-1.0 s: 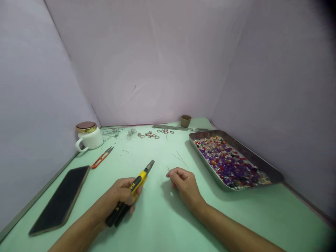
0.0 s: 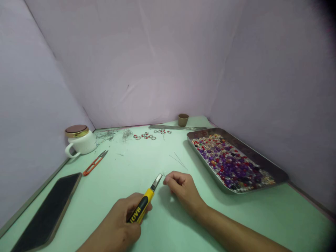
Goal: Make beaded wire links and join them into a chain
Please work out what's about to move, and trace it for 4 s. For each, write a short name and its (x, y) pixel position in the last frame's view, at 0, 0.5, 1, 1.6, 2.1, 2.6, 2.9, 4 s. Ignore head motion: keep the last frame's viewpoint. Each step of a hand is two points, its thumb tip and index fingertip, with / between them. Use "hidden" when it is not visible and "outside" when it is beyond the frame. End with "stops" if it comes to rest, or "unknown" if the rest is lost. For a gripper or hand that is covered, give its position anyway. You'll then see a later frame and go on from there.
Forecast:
left hand: (138, 228)/(147, 218) (138, 225)/(146, 216) (137, 229)/(148, 215) (145, 219)/(148, 216) (134, 227)/(148, 206) (127, 232)/(145, 206) (129, 232)/(147, 209) (134, 227)/(146, 208)

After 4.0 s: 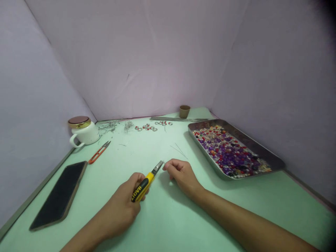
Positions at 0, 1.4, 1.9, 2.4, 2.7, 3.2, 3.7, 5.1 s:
right hand: (168, 167)/(164, 172) (163, 167)/(160, 176) stops

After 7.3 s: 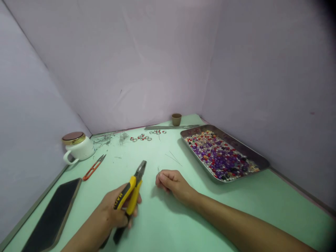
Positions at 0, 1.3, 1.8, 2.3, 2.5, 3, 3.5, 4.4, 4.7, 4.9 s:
yellow and black pliers: (130, 193) (109, 182) stops
beaded wire link: (159, 172) (158, 172) (158, 173) (158, 173) (157, 173) (154, 181) (156, 179) (152, 181) (153, 177) (153, 177)
right hand: (159, 175)/(158, 187) (159, 174)/(155, 186) (159, 175)/(155, 187) (160, 173)/(157, 185) (159, 174)/(159, 188) (156, 181)/(154, 193) (157, 181)/(156, 192) (157, 175)/(154, 179) stops

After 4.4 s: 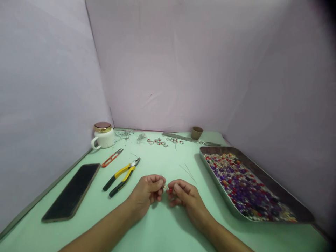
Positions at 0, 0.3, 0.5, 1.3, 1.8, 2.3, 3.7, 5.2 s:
yellow and black pliers: (123, 175) (123, 175) (123, 175) (123, 175) (123, 175) (128, 172) (153, 192) (140, 178)
beaded wire link: (167, 188) (168, 185) (168, 184) (169, 191) (170, 185) (175, 180) (180, 176) (179, 177)
left hand: (166, 181)/(166, 184) (165, 181)/(167, 181) (166, 182)/(167, 182) (170, 188)/(167, 191) (158, 181)/(157, 178) (124, 181)/(125, 178) (142, 209)/(153, 203) (143, 176)/(142, 167)
right hand: (174, 184)/(169, 187) (174, 185)/(170, 187) (173, 185)/(170, 188) (169, 192)/(169, 193) (170, 188)/(168, 188) (174, 183)/(173, 184) (181, 177)/(179, 181) (180, 179)/(177, 182)

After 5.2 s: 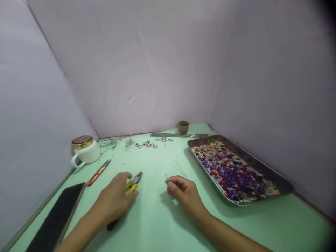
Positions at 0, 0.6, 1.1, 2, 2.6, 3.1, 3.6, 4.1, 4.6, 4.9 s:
yellow and black pliers: (129, 190) (120, 187) (148, 208) (146, 208) (145, 210) (126, 191) (109, 193) stops
beaded wire link: (167, 180) (166, 180) (168, 179) (165, 184) (165, 185) (164, 182) (157, 201) (152, 216) (151, 223) (152, 215)
left hand: (132, 187)/(131, 177) (122, 187)/(128, 187) (133, 240)/(152, 210) (128, 239)/(150, 208) (131, 241)/(145, 228) (114, 211)/(131, 198) (135, 193)/(137, 190) (150, 213)/(154, 215) (150, 218)/(152, 221) (145, 209)/(152, 206)
right hand: (167, 182)/(166, 186) (167, 183)/(166, 186) (169, 181)/(168, 184) (166, 187)/(165, 194) (166, 188)/(165, 194) (166, 185)/(165, 190) (157, 207)/(156, 210) (152, 219)/(152, 222) (151, 228)/(151, 235) (151, 221)/(153, 230)

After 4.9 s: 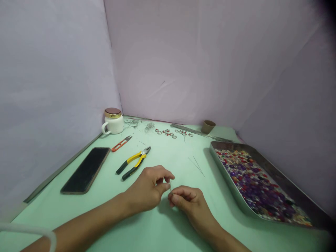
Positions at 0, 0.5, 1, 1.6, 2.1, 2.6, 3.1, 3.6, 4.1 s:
beaded wire link: (171, 192) (170, 194) (174, 188) (169, 200) (174, 192) (170, 198) (175, 188) (174, 195) (172, 189)
left hand: (167, 184)/(173, 184) (168, 184)/(167, 188) (167, 187)/(167, 192) (164, 195)/(168, 199) (165, 175)/(165, 182) (170, 190)/(169, 196) (170, 185)/(172, 193) (170, 190)/(169, 198) (167, 180)/(170, 180)
right hand: (170, 196)/(170, 203) (170, 196)/(170, 203) (172, 192)/(172, 194) (169, 206)/(169, 210) (173, 198)/(172, 203) (170, 203)/(169, 209) (175, 189)/(173, 194) (176, 202)/(172, 207) (171, 194)/(171, 200)

